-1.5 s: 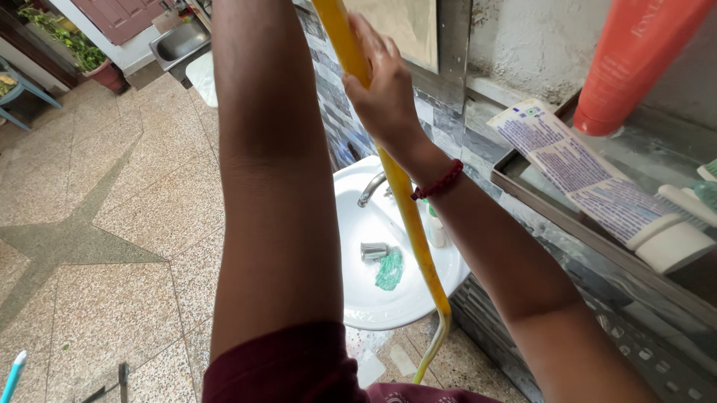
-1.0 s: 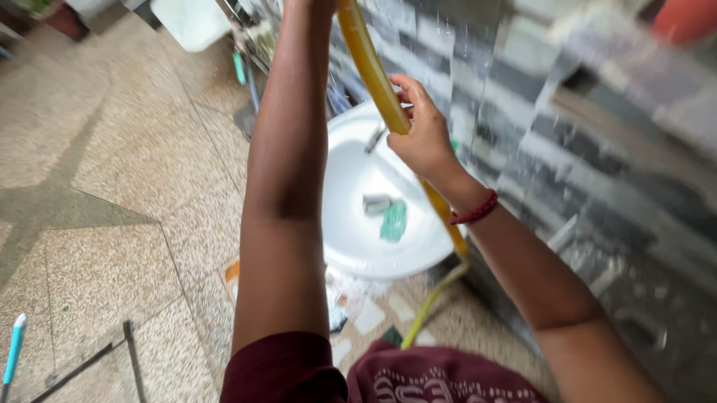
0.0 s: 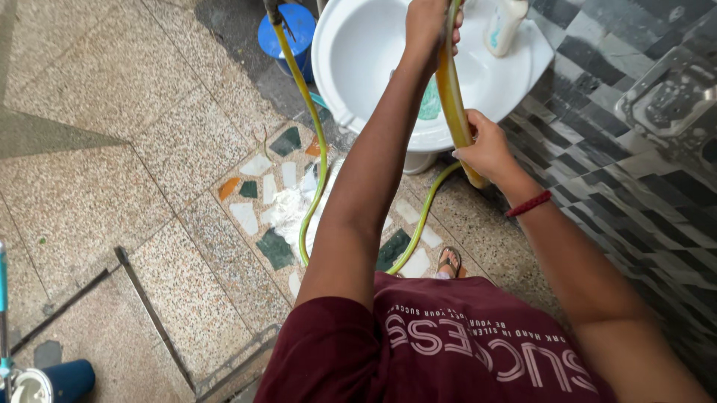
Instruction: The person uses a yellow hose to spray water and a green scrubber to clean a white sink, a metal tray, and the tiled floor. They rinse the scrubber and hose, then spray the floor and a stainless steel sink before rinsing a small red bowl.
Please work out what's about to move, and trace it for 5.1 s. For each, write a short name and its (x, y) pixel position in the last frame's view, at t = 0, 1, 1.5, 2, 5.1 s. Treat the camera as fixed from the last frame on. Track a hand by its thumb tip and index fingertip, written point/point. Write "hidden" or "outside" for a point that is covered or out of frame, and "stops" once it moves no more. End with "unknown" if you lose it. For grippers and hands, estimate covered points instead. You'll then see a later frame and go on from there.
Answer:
yellow hose: (457, 125) (436, 173) (475, 174) (517, 177) (705, 312)
left hand: outside/(458, 11) (428, 82)/(436, 92) (513, 79)/(509, 96) (581, 94)/(572, 113) unknown
right hand: (453, 154)/(455, 119) (462, 139)/(455, 121) unknown

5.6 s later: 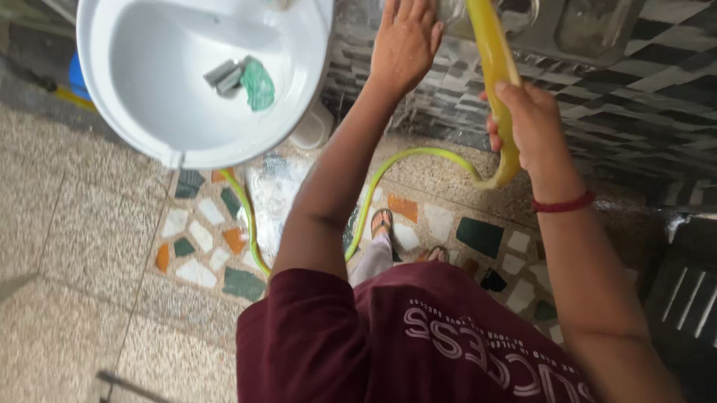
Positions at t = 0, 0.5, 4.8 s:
yellow hose: (507, 157) (500, 145) (524, 150)
right hand: (501, 83)/(486, 94) (496, 101)/(483, 113) (527, 91)/(515, 101)

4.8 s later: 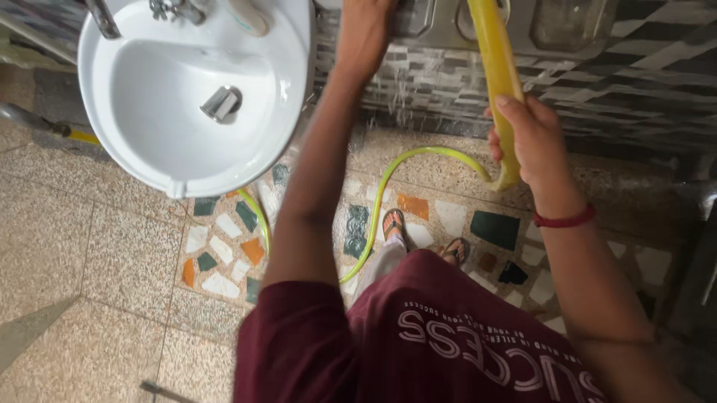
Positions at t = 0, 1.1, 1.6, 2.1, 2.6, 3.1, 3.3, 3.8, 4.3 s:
yellow hose: (507, 157) (587, 183) (499, 169) (510, 183) (523, 179) (473, 158) (459, 144) (576, 156) (536, 180)
green scrubber: hidden (563, 46) (438, 24) (460, 30) (482, 36) (426, 27) (402, 24) (323, 101) (303, 171)
left hand: (387, 16)/(391, 5) (523, 59)/(543, 42) (417, 33)/(415, 19) (443, 45)/(450, 33) (452, 57)/(471, 31) (384, 38)/(393, 21) (386, 41)/(395, 16) (317, 96)/(314, 83) (295, 166)/(291, 156)
right hand: (503, 97)/(494, 107) (595, 138)/(577, 148) (492, 120)/(483, 130) (511, 133)/(501, 143) (527, 128)/(514, 137) (461, 103)/(453, 113) (445, 80)/(436, 88) (605, 88)/(588, 94) (544, 126)/(533, 132)

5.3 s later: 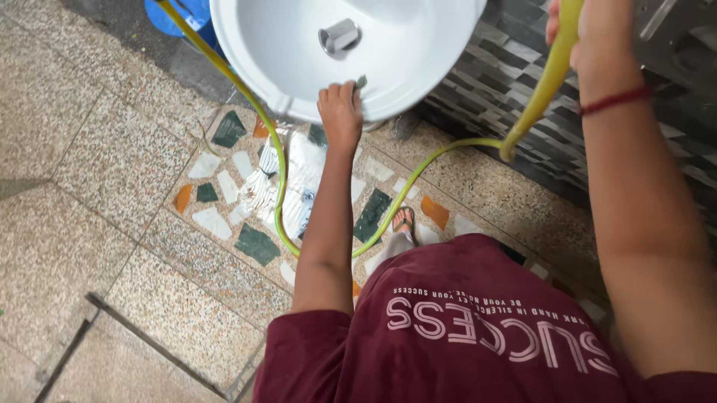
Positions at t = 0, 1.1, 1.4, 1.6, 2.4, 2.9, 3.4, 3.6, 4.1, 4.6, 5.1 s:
yellow hose: hidden (593, 47) (590, 49) (584, 47) (452, 47) (431, 74) (443, 70) (452, 76) (465, 99) (515, 148) (567, 213)
green scrubber: (358, 85) outside outside outside (323, 90) (372, 57) (372, 35) (374, 17) (371, 34) (395, 49) (386, 62)
small steel cup: (339, 36) (339, 36) (339, 36) (339, 36) (339, 36) (377, 31) (385, 7) (386, 18) (392, 35) (427, 1) hidden
left hand: (356, 91)/(352, 84) outside outside outside (324, 97)/(317, 94) (379, 40)/(370, 47) (373, 2)/(380, 9) (385, 27)/(378, 14) (375, 40)/(376, 31) (398, 8)/(403, 14) (678, 45)/(690, 41)

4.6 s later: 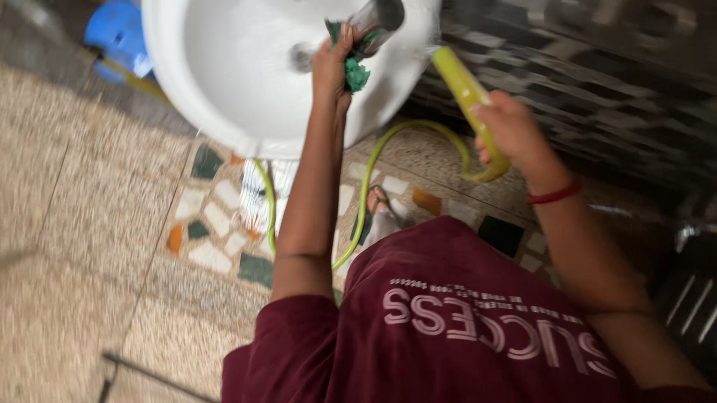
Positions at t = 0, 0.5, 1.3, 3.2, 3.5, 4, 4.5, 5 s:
yellow hose: (493, 154) (555, 205) (493, 151) outside (365, 9) (330, 139) (404, 223) (444, 227)
green scrubber: (354, 72) (348, 85) (340, 105) (311, 76) stops
left hand: (349, 31)/(356, 35) (634, 23)/(645, 17) (344, 109)/(342, 95) outside outside (175, 60)/(195, 63) (285, 182)/(301, 181) (384, 167)/(401, 169)
right hand: (476, 108)/(474, 112) (556, 174)/(546, 172) (480, 110)/(477, 115) (358, 1)/outside (327, 21)/(338, 18) (339, 166)/(343, 158) (432, 242)/(425, 224) (465, 250)/(464, 240)

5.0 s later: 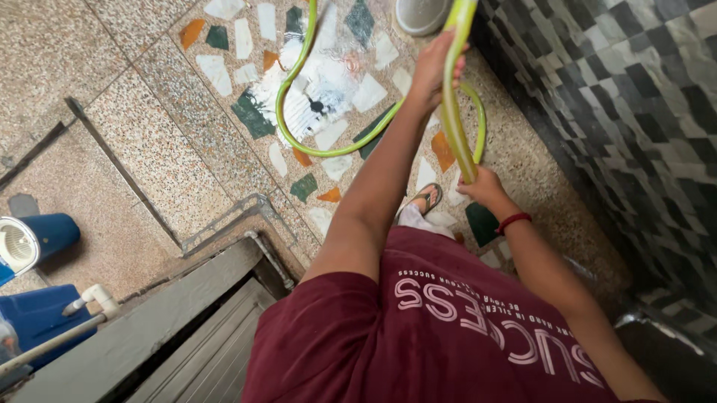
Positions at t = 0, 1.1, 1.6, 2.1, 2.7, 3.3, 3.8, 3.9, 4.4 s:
yellow hose: (459, 146) (382, 139) (333, 104) (309, 66) (351, 60) (350, 72) (348, 106) (350, 109) (386, 90)
left hand: (453, 29)/(465, 46) (395, 61)/(399, 79) (361, 31)/(363, 48) outside outside outside (358, 35)/(357, 43) (358, 50)/(360, 62) (455, 95)/(443, 109)
right hand: (458, 188)/(463, 179) (446, 16)/(439, 13) (400, 7)/outside unknown

